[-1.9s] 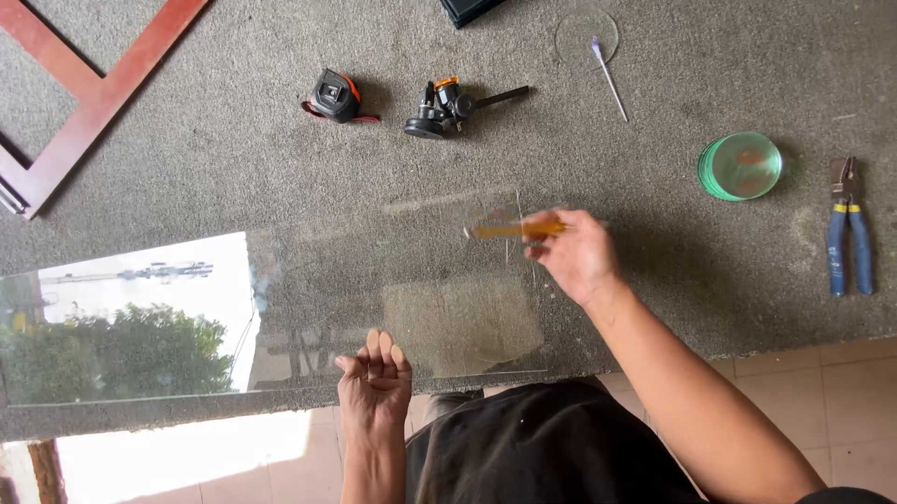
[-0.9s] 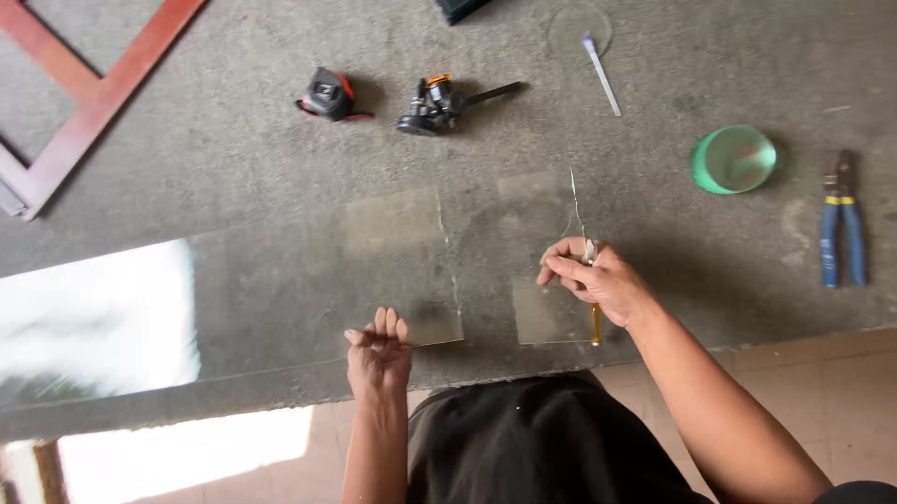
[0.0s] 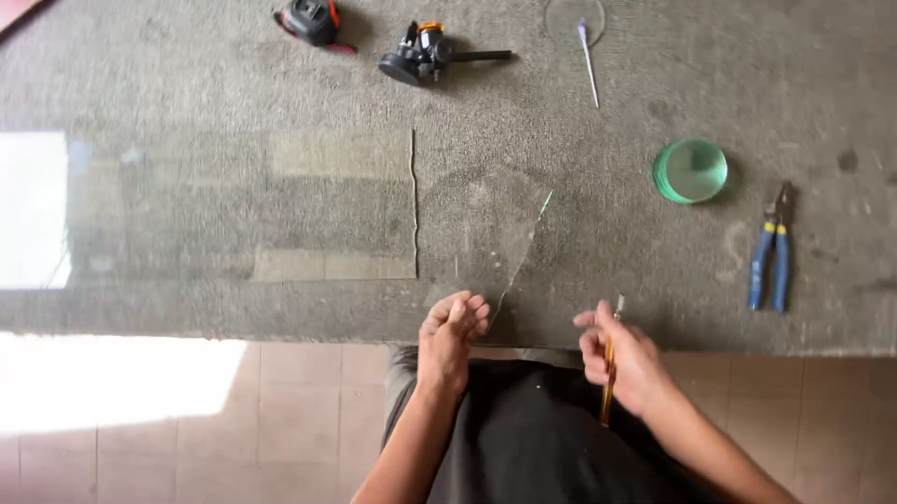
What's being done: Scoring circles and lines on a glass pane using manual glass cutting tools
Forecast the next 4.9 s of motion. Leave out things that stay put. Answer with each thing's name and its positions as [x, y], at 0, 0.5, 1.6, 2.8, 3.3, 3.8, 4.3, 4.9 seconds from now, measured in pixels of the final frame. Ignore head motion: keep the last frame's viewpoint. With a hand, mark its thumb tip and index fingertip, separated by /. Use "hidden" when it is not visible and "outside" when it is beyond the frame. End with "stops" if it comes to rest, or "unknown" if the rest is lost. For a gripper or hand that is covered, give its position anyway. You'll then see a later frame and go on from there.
yellow-handled glass cutter: [611, 364] [659, 246] [559, 288] hidden hidden [514, 310] [588, 211] [666, 335]
small clear glass piece with scored circle: [505, 227] [494, 254] [497, 242] hidden hidden [510, 262] [549, 200] [550, 197]
small clear glass piece with scored circle: [476, 291] [486, 322] [486, 316] hidden hidden hidden [477, 321] [504, 308]
left hand: [462, 301]/[468, 296] [490, 338]/[497, 348] [481, 330]/[491, 340] [372, 327]/[375, 334] unknown
right hand: [601, 303]/[576, 320] [650, 260]/[625, 248] [532, 299]/[529, 295] [422, 288]/[411, 270] unknown

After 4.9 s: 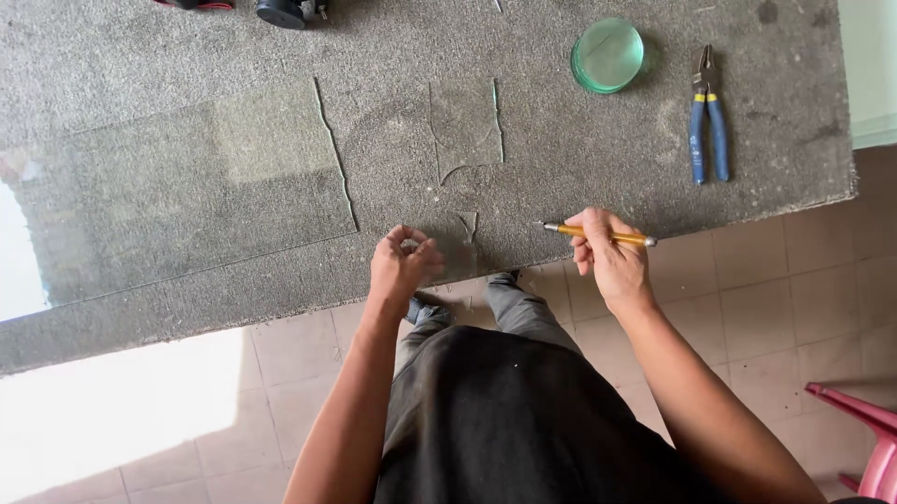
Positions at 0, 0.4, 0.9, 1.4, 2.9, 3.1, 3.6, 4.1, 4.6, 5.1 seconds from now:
yellow-handled glass cutter: [600, 234] [561, 261] [533, 250] [554, 333] [676, 407] [648, 371] [471, 212] [571, 243] [639, 274] [624, 277]
small clear glass piece with scored circle: [467, 126] [467, 126] [467, 126] [467, 126] [467, 126] [467, 126] [467, 126] [470, 125] [477, 137] [540, 208]
small clear glass piece with scored circle: [444, 248] [443, 260] [427, 255] [476, 284] [607, 51] stops
left hand: [434, 241]/[428, 240] [420, 268]/[405, 267] [406, 262]/[403, 273] [462, 281]/[451, 288] [579, 53]/[571, 52] [507, 51]/[500, 37] [405, 162]/[401, 160] [467, 128]/[419, 120] [462, 134]/[457, 135] [538, 220]/[528, 224]
right hand: [584, 217]/[567, 226] [535, 261]/[533, 256] [518, 252]/[515, 246] [567, 327]/[560, 347] [653, 410]/[644, 418] [631, 386]/[624, 392] [463, 234]/[473, 209] [542, 264]/[555, 261] [607, 285]/[604, 291] [617, 301]/[612, 295]

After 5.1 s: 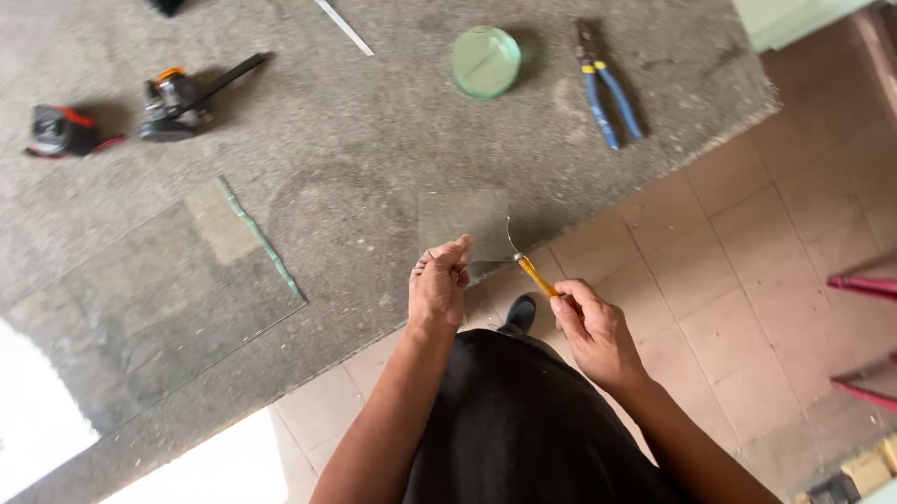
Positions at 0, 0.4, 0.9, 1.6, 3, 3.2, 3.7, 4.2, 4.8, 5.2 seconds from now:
yellow-handled glass cutter: [544, 286] [622, 310] [637, 288] [582, 234] [512, 188] [504, 142] stops
small clear glass piece with scored circle: [465, 227] [554, 245] [545, 230] [503, 235] [451, 256] [438, 252] [439, 261] [454, 260] stops
blue-handled pliers: [601, 83] [601, 83] [601, 83] [601, 83] [601, 83] [601, 83] [638, 168] [508, 336] [493, 331] [491, 328]
left hand: [467, 239]/[459, 245] [548, 257]/[542, 262] [547, 250]/[541, 252] [489, 240]/[492, 245] [450, 254]/[440, 246] [432, 253]/[426, 247] [438, 263]/[410, 245] [451, 268]/[425, 248] stops
right hand: [558, 300]/[555, 293] [622, 330]/[622, 320] [648, 311]/[645, 305] [601, 255]/[603, 245] [530, 203]/[528, 185] [567, 138]/[593, 111] [620, 209]/[623, 223] [517, 363]/[511, 349] [505, 355]/[500, 352] [500, 349]/[499, 343]

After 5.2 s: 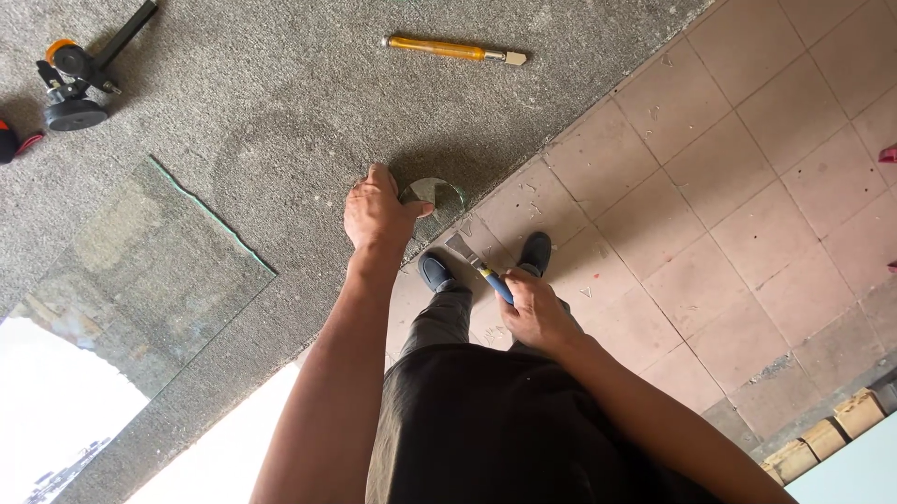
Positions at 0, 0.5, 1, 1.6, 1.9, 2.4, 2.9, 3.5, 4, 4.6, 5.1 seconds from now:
long glass pane: [109, 315] [109, 315] [109, 315] [109, 315] [109, 315] [109, 315] [109, 315] [109, 315] outside [89, 361] [89, 361]
small clear glass piece with scored circle: [433, 209] [431, 209] [431, 209] [426, 213] [381, 51] outside outside stops
blue-handled pliers: [488, 273] [487, 273] [501, 275] [597, 214] [622, 78] outside outside stops
black circle glass cutter with orange knob: [81, 80] [81, 80] [81, 80] [81, 80] [81, 80] [81, 80] [81, 80] [81, 80] [81, 80] [153, 169] [164, 253]
left hand: [431, 215]/[393, 196] [430, 213]/[392, 196] [429, 211]/[393, 194] [411, 198]/[407, 194] [356, 55]/[353, 54] outside outside [273, 166]/[231, 157] [131, 271]/[54, 255] [88, 254]/[73, 239] [177, 283]/[181, 250]
right hand: [500, 294]/[499, 287] [500, 296]/[499, 288] [508, 310]/[506, 301] [584, 254]/[580, 249] [608, 121]/[625, 101] [541, 8]/outside [485, 57]/[477, 45] [457, 68]/[451, 53] [137, 67]/[101, 43] [208, 172]/[225, 179] unknown

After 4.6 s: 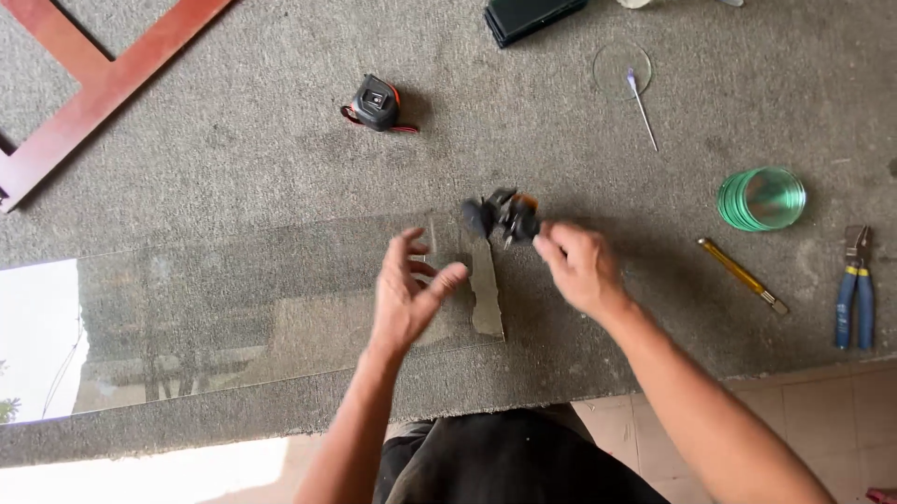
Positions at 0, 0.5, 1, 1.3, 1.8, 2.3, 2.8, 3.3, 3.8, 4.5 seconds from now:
black circle glass cutter with orange knob: [507, 217] [479, 284] [477, 269] [464, 269] [471, 249] [473, 249] [474, 256] [475, 252] [476, 243] [451, 212]
left hand: [468, 266]/[421, 229] [471, 313]/[463, 278] [457, 300]/[454, 266] [449, 297]/[444, 257] [461, 274]/[439, 218] [466, 261]/[443, 221] [459, 265]/[437, 233] [455, 258]/[438, 225] [459, 260]/[438, 213] [451, 245]/[433, 212]

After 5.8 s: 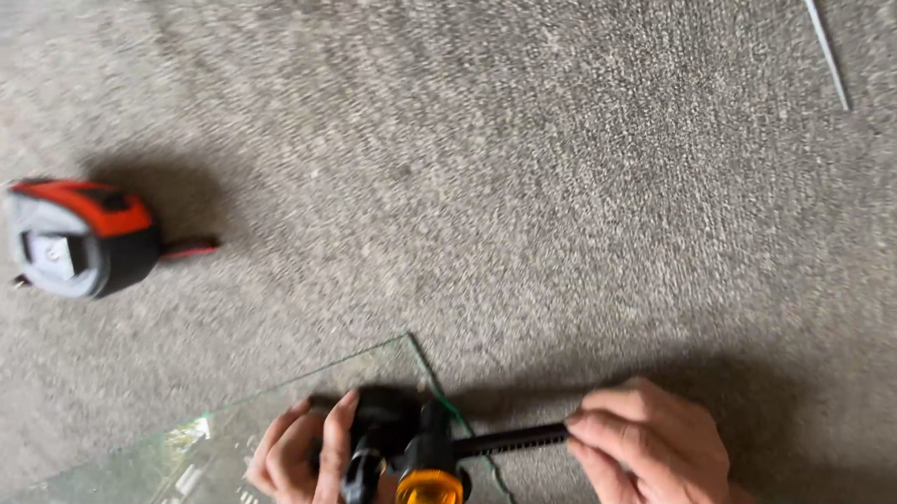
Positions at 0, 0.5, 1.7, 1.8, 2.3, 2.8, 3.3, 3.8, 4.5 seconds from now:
black circle glass cutter with orange knob: [413, 455] [406, 442] outside outside outside stops
purple-tipped swab stick: [827, 50] [827, 50] [827, 50] [827, 50] outside [423, 411] [356, 368] outside [468, 461]
left hand: [360, 433]/[345, 389] [329, 406]/[324, 453] [405, 456]/[348, 405] [407, 461]/[344, 412] [214, 483]/[116, 500] [213, 485]/[118, 492] [217, 479]/[126, 482] [219, 474]/[127, 473] [220, 478]/[121, 478]
right hand: [568, 432]/[576, 420] [546, 432]/[561, 407] [318, 430]/[367, 423] [321, 462]/[359, 439] outside [450, 390]/[472, 379] [385, 342]/[397, 334] outside/[337, 503] [494, 453]/[494, 454]

